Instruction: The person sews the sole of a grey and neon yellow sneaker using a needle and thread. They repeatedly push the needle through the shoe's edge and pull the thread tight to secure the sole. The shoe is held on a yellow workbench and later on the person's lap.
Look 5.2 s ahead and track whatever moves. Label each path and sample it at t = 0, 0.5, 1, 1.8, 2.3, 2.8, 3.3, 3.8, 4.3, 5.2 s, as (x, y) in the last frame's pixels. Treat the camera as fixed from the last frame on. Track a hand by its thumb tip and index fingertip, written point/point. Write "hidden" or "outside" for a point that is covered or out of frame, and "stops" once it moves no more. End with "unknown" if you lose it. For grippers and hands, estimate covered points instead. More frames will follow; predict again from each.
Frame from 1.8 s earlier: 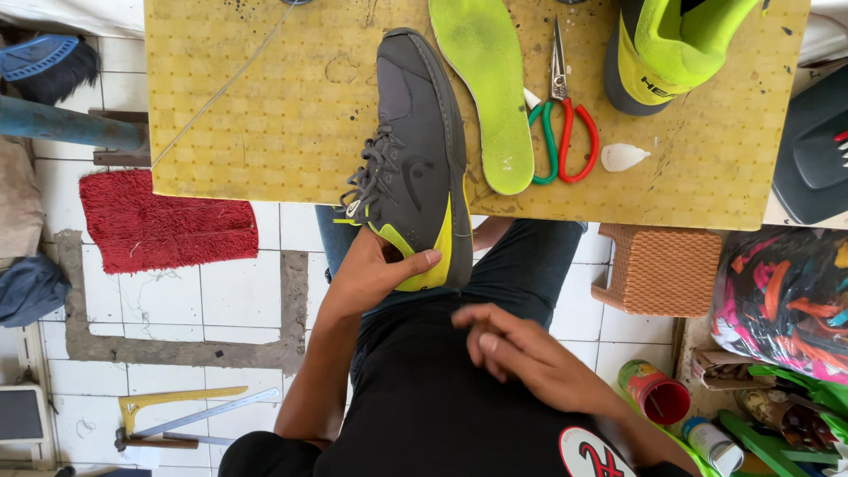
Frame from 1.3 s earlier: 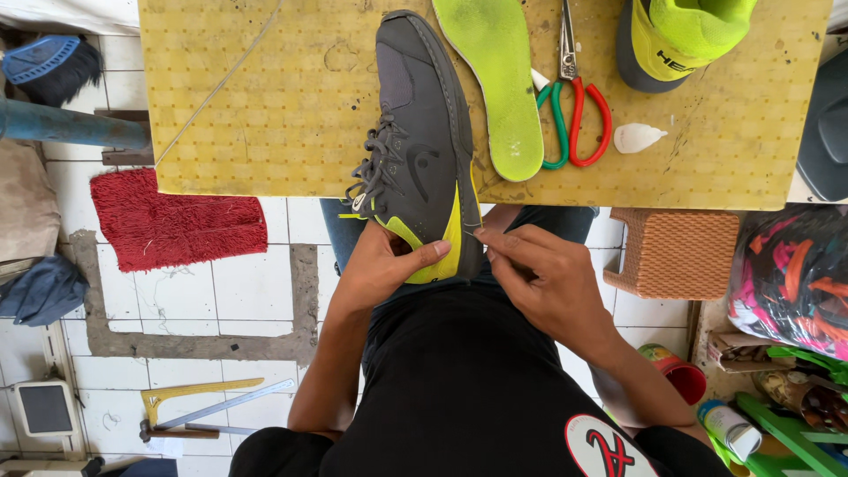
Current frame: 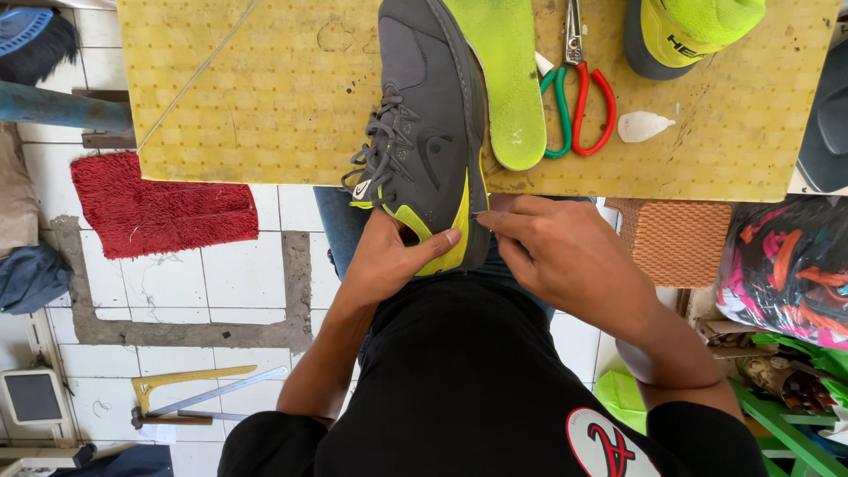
grey and neon yellow sneaker: (431, 139) (430, 140) (432, 136) (420, 145) (419, 146) (433, 144) (442, 135) (442, 126) (445, 131) (457, 123)
wooden-handled stitching awl: (501, 227) (505, 219) (506, 223) (487, 231) (485, 235) (506, 232) (543, 215) (578, 199) (539, 236) hidden
thin sewing thread: hidden hidden hidden hidden hidden hidden hidden (525, 198) (507, 206) hidden
left hand: (458, 233)/(448, 186) (456, 232)/(443, 194) (461, 238)/(448, 204) (424, 246)/(430, 223) (369, 216)/(374, 220) (426, 208)/(436, 198) (427, 194)/(436, 187) (424, 186)/(430, 183) (440, 186)/(442, 189) (458, 172)/(454, 182)
right hand: (497, 227)/(479, 224) (502, 221)/(473, 217) (492, 223)/(479, 228) (473, 230)/(476, 234) (472, 227)/(480, 239) (489, 219)/(494, 227) (494, 217)/(510, 229) (558, 207)/(560, 184) (542, 204)/(530, 218) (511, 187)/(504, 188)

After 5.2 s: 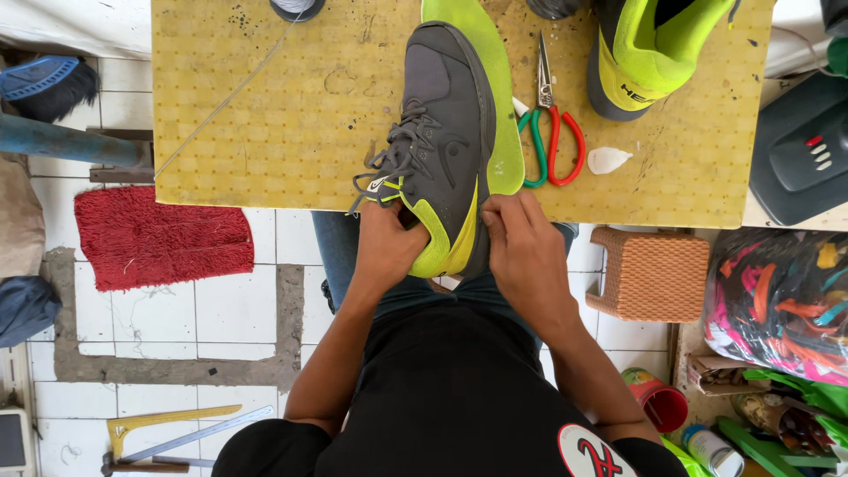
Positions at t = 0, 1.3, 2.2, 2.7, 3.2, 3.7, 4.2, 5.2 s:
grey and neon yellow sneaker: (444, 152) (435, 152) (428, 160) (432, 159) stops
wooden-handled stitching awl: hidden hidden hidden hidden hidden hidden (548, 331) (503, 249)
left hand: (444, 193)/(441, 203) (383, 228)/(382, 251) (432, 232)/(443, 206) (431, 241)/(445, 218) (434, 245)/(444, 220) (424, 243)/(439, 236) (454, 244)/(456, 216) (452, 245)/(452, 210)
right hand: (491, 208)/(485, 209) (463, 238)/(509, 272) (467, 270)/(467, 224) (468, 270)/(492, 245) (469, 267)/(496, 242) (464, 264)/(493, 236) (553, 274)/(571, 263) (491, 244)/(475, 231)

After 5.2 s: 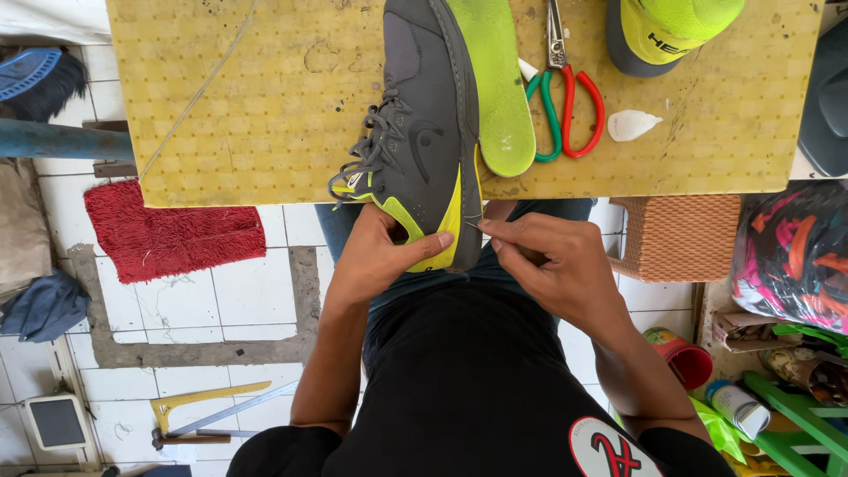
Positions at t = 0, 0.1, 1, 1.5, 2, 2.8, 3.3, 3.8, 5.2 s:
grey and neon yellow sneaker: (427, 139) (427, 139) (428, 136) (429, 135) (428, 134) (425, 134) (432, 139) (437, 139) (444, 137)
left hand: (454, 240)/(452, 199) (453, 239)/(453, 200) (458, 232)/(458, 203) (464, 229)/(464, 210) (460, 231)/(461, 197) (460, 224)/(461, 214) (451, 247)/(459, 215) (434, 217)/(449, 201) (446, 221)/(464, 185)
right hand: (497, 237)/(478, 224) (495, 238)/(476, 226) (497, 233)/(481, 228) (495, 229)/(477, 231) (496, 230)/(476, 231) (482, 229)/(484, 230) (486, 230)/(495, 227) (497, 227)/(493, 219) (500, 223)/(503, 225)

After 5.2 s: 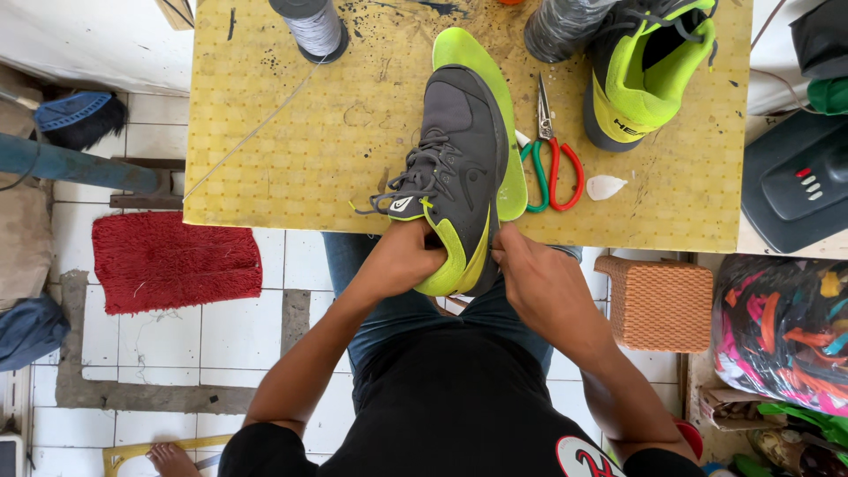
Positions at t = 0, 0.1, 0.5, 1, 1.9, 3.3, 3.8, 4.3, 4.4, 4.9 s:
wooden-handled stitching awl: hidden hidden (524, 253) (525, 298) hidden hidden hidden hidden hidden hidden
left hand: (454, 249)/(470, 221) (453, 250)/(468, 226) (447, 233)/(463, 209) (447, 235)/(453, 245) (460, 229)/(471, 217) (433, 250)/(423, 276) (408, 254)/(416, 277) (460, 254)/(469, 234) (461, 255)/(469, 237) (462, 250)/(473, 228)
right hand: (500, 253)/(502, 255) (499, 251)/(504, 253) (510, 255)/(524, 260) (522, 267)/(522, 275) (506, 240)/(499, 234) (485, 265)/(510, 239) (491, 264)/(524, 278) (493, 290)/(486, 256) (500, 267)/(504, 232) (514, 239)/(516, 240)

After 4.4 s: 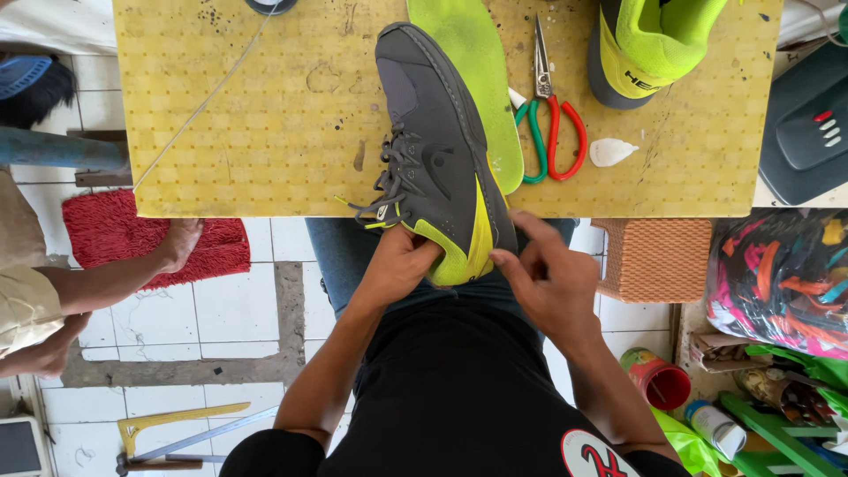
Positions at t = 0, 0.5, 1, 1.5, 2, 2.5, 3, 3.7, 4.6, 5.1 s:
grey and neon yellow sneaker: (437, 159) (436, 162) (437, 159) (437, 159) (440, 158) (433, 158) (434, 160) (437, 165) (407, 217) (449, 196)
thin sewing thread: hidden hidden (528, 229) (518, 239) (509, 250) hidden hidden hidden hidden hidden
left hand: (449, 237)/(458, 216) (451, 231)/(462, 206) (447, 226)/(448, 194) (451, 225)/(453, 191) (448, 223)/(453, 190) (443, 244)/(456, 222) (436, 247)/(445, 221) (428, 253)/(437, 238) (394, 236)/(405, 236) (437, 219)/(448, 222)
right hand: (493, 255)/(497, 216) (508, 225)/(511, 225) (536, 249)/(532, 262) (508, 238)/(506, 232) (511, 284)/(505, 305) (474, 270)/(509, 238) (475, 270)/(510, 240) (475, 272)/(511, 237) (441, 289)/(463, 248) (474, 269)/(512, 233)

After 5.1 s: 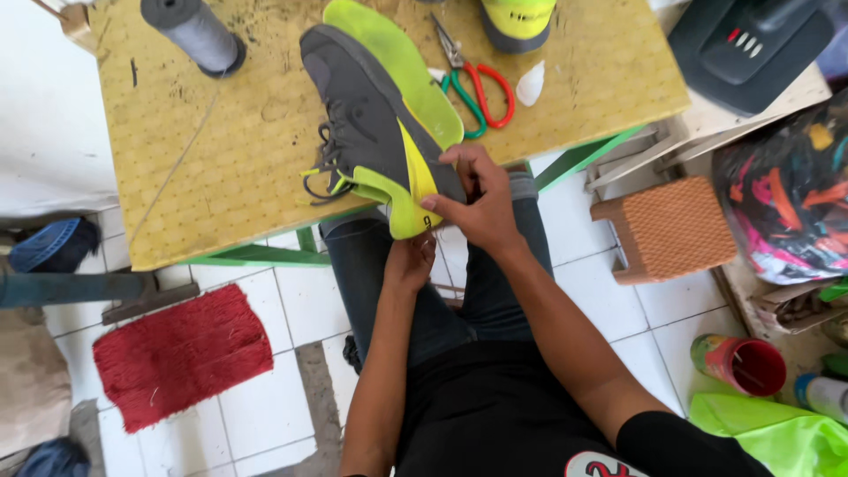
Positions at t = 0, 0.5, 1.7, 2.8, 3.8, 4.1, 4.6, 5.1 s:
grey and neon yellow sneaker: (374, 136) (380, 111) (359, 115) (352, 117) (451, 279) (449, 253) (443, 249) (446, 256)
wooden-handled stitching awl: hidden hidden hidden hidden hidden hidden (610, 258) (551, 270)
thin sewing thread: hidden (366, 221) (368, 257) (378, 249) (378, 249) (473, 211) (490, 216) (465, 220)
left hand: (410, 221)/(421, 221) (411, 241)/(418, 226) (370, 279)/(397, 265) (371, 195)/(368, 172) (484, 325)/(480, 306) (474, 283)/(474, 269) (473, 299)/(465, 296) (470, 306)/(433, 319)
right hand: (422, 201)/(444, 157) (415, 190)/(446, 132) (384, 201)/(418, 138) (384, 219)/(419, 153) (487, 341)/(494, 292) (499, 283)/(495, 239) (593, 211)/(589, 196) (558, 223)/(599, 202)

